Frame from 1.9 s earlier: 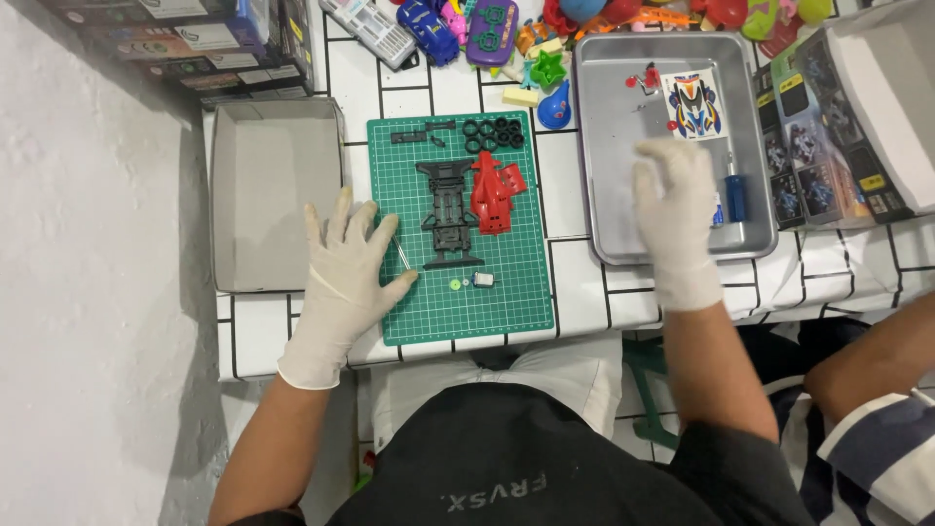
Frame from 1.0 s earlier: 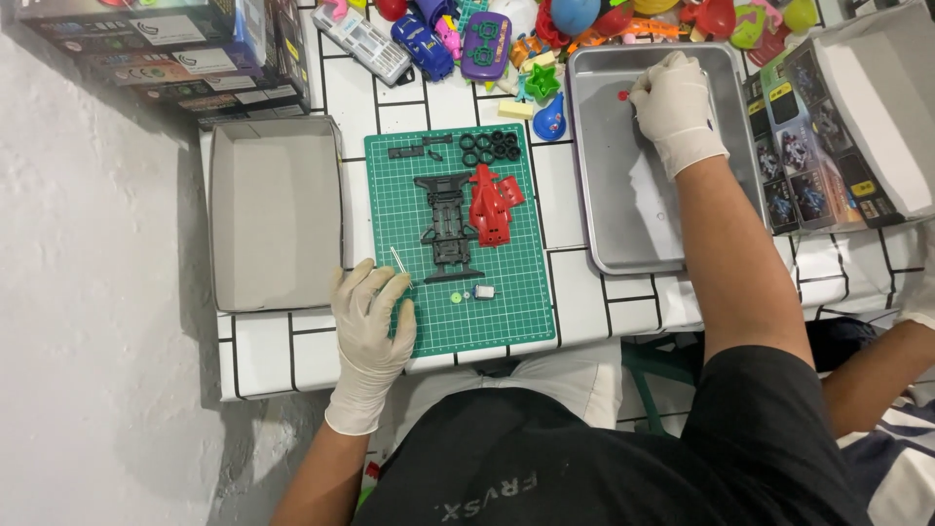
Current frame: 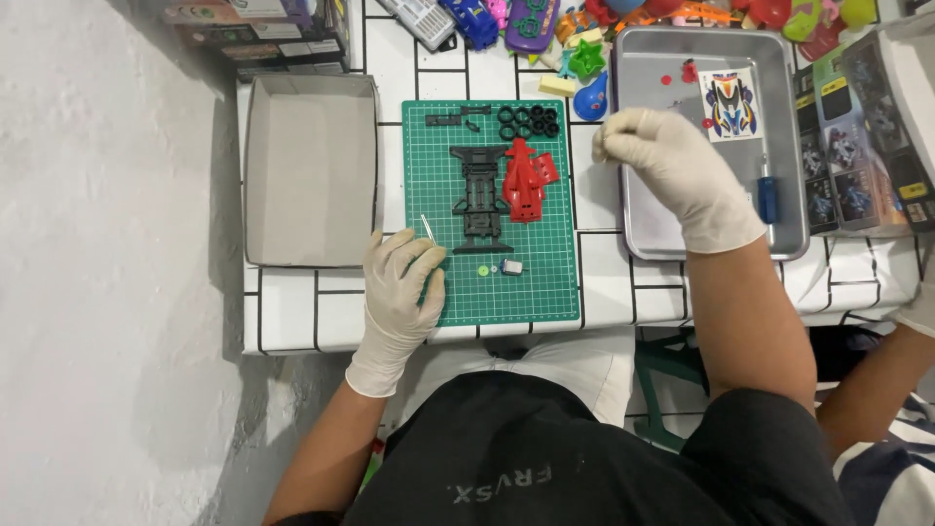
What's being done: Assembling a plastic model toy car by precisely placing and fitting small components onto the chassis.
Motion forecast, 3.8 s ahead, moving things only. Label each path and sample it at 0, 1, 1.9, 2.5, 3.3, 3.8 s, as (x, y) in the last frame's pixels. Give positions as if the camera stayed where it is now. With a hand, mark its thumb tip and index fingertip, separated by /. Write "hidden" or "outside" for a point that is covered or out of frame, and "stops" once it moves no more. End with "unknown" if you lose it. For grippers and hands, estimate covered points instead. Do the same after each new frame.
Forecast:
small silver metal pins: (600, 155) (487, 273) (501, 275) (489, 278) (468, 270) (475, 272)
left hand: (436, 264)/(443, 252) (490, 277)/(485, 265) (498, 281)/(496, 273) (491, 283)/(488, 277) (456, 270)/(456, 264) (473, 263)/(470, 258)
right hand: (603, 143)/(600, 143) (481, 278)/(479, 270) (502, 278)/(499, 261) (491, 285)/(484, 270) (478, 274)/(483, 270) (500, 274)/(503, 265)

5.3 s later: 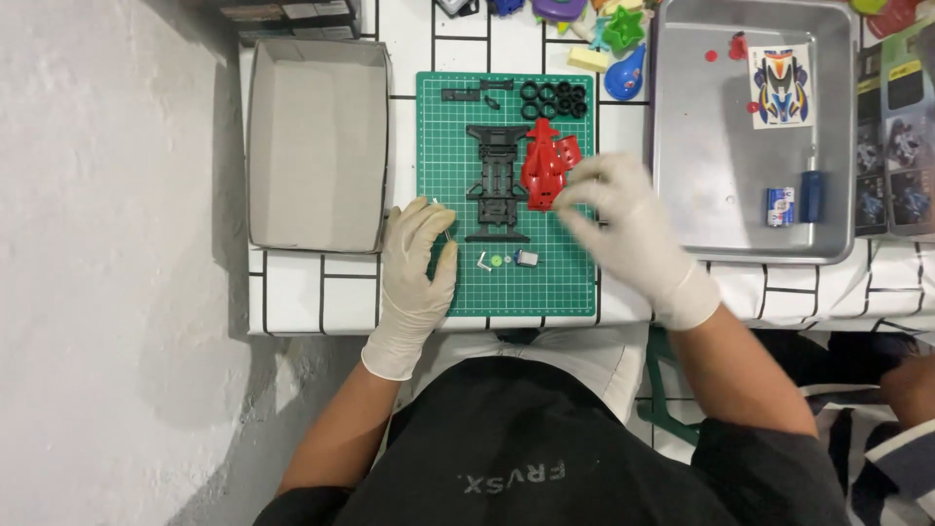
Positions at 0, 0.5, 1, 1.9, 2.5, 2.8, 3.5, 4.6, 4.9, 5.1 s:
bunch of small red rollers: (736, 48) (736, 48) (736, 48) (736, 48) (736, 48) (736, 48) (731, 55) (712, 57) stops
right hand: (563, 204)/(564, 202) (495, 263)/(493, 259) (755, 110)/(755, 84) (756, 57)/(747, 45) (586, 187)/(580, 165) (576, 189)/(573, 171) (750, 59)/(740, 39) (721, 63)/(711, 54) (716, 68)/(709, 61) (723, 60)/(717, 52)

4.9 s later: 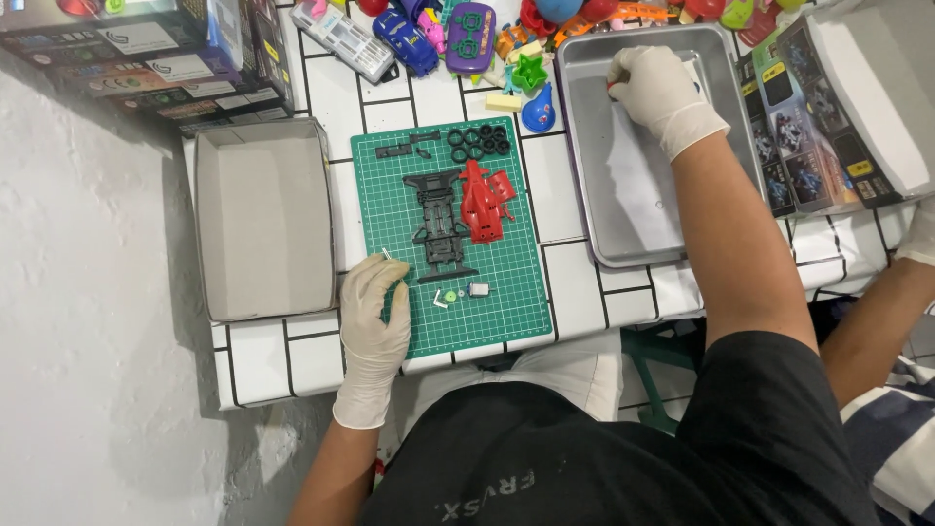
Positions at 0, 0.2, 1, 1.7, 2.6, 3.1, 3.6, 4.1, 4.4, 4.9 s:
bunch of small red rollers: (612, 85) (615, 83) (661, 122) (477, 163) (382, 202) stops
left hand: (396, 281)/(403, 269) (396, 282)/(403, 268) (396, 284)/(404, 270) (381, 291)/(369, 262) (393, 289)/(385, 267) (393, 289)/(388, 268) (392, 289)/(391, 270) stops
right hand: (620, 90)/(613, 86) (622, 83)/(615, 78) (666, 125)/(662, 117) (491, 165)/(481, 159) (401, 193)/(402, 193) (396, 196)/(397, 196) (385, 185)/(386, 186) (412, 196)/(410, 186) (426, 212)/(425, 202) (412, 215)/(411, 197)

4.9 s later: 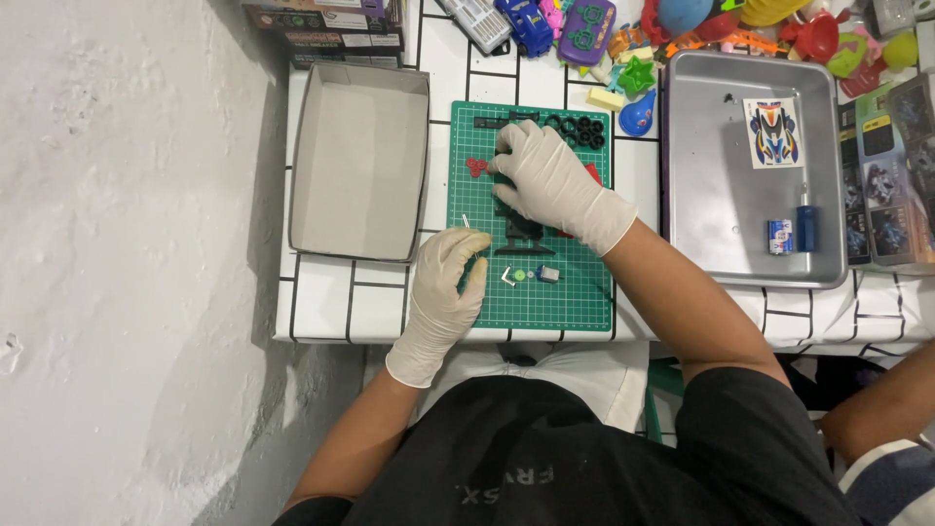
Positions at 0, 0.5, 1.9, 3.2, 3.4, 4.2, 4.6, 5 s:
tiny metal screw: hidden hidden hidden (742, 144) (746, 143) (725, 149) (551, 158) (472, 185)
left hand: (484, 254)/(489, 239) (486, 253)/(491, 239) (479, 249)/(491, 237) (481, 248)/(492, 237) (479, 249)/(492, 238) (476, 248)/(490, 238) (476, 249)/(474, 219) (476, 253)/(476, 221)
right hand: (499, 190)/(502, 172) (492, 190)/(490, 173) (741, 103)/(742, 110) (752, 149)/(749, 144) (763, 147)/(753, 140) (742, 142)/(734, 146) (567, 161)/(552, 152) (481, 193)/(482, 191)

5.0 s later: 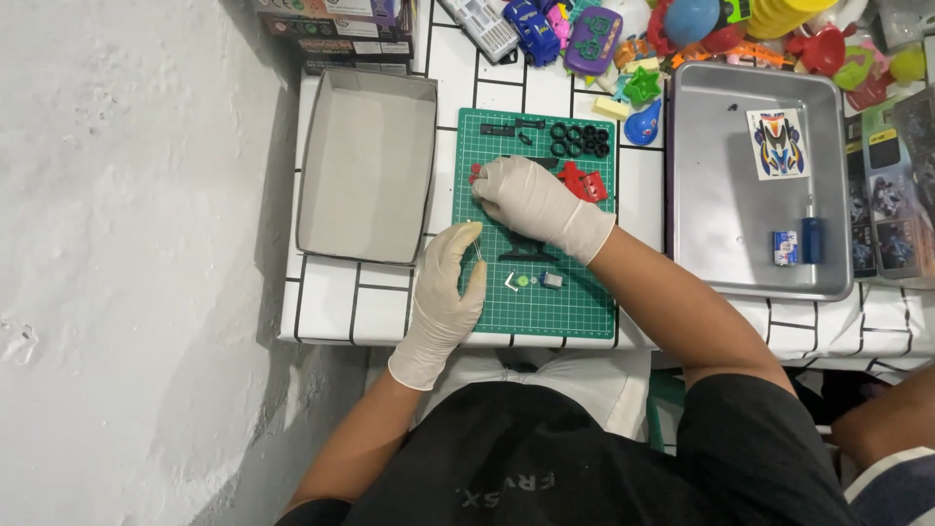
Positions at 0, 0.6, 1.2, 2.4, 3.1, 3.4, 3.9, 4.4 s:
tiny black plastic part: (732, 107) (732, 107) (732, 107) (672, 131) (492, 182) stops
left hand: (477, 259)/(477, 227) (477, 258)/(477, 226) (477, 257)/(484, 232) (482, 255)/(491, 239) (486, 256)/(489, 238) (487, 256)/(490, 237) (487, 254)/(490, 235) (495, 263)/(496, 245)
right hand: (484, 199)/(485, 197) (491, 208)/(485, 200) (760, 101)/(759, 101) (671, 139)/(676, 123) (498, 182)/(500, 177) (530, 161)/(532, 152) (615, 207)/(620, 212) (586, 236)/(595, 230)

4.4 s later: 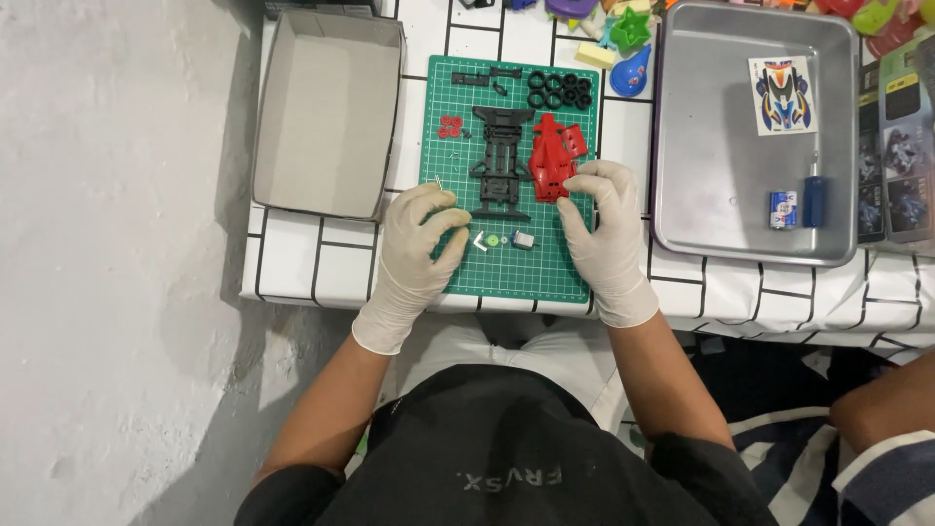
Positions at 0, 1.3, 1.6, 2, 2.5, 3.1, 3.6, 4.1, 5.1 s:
left hand: (462, 220)/(462, 200) (477, 223)/(469, 234) (482, 221)/(481, 223) (496, 232)/(497, 228) (499, 213)/(499, 207) (494, 165)/(479, 129) (494, 166)/(480, 123) (491, 165)/(490, 127) (424, 151)/(354, 87)
right hand: (561, 192)/(569, 185) (554, 210)/(546, 203) (488, 245)/(494, 228) (507, 228)/(507, 220) (512, 215)/(515, 207) (522, 128)/(525, 130) (516, 134)/(518, 134) (516, 139)/(517, 134) (483, 132)/(484, 126)

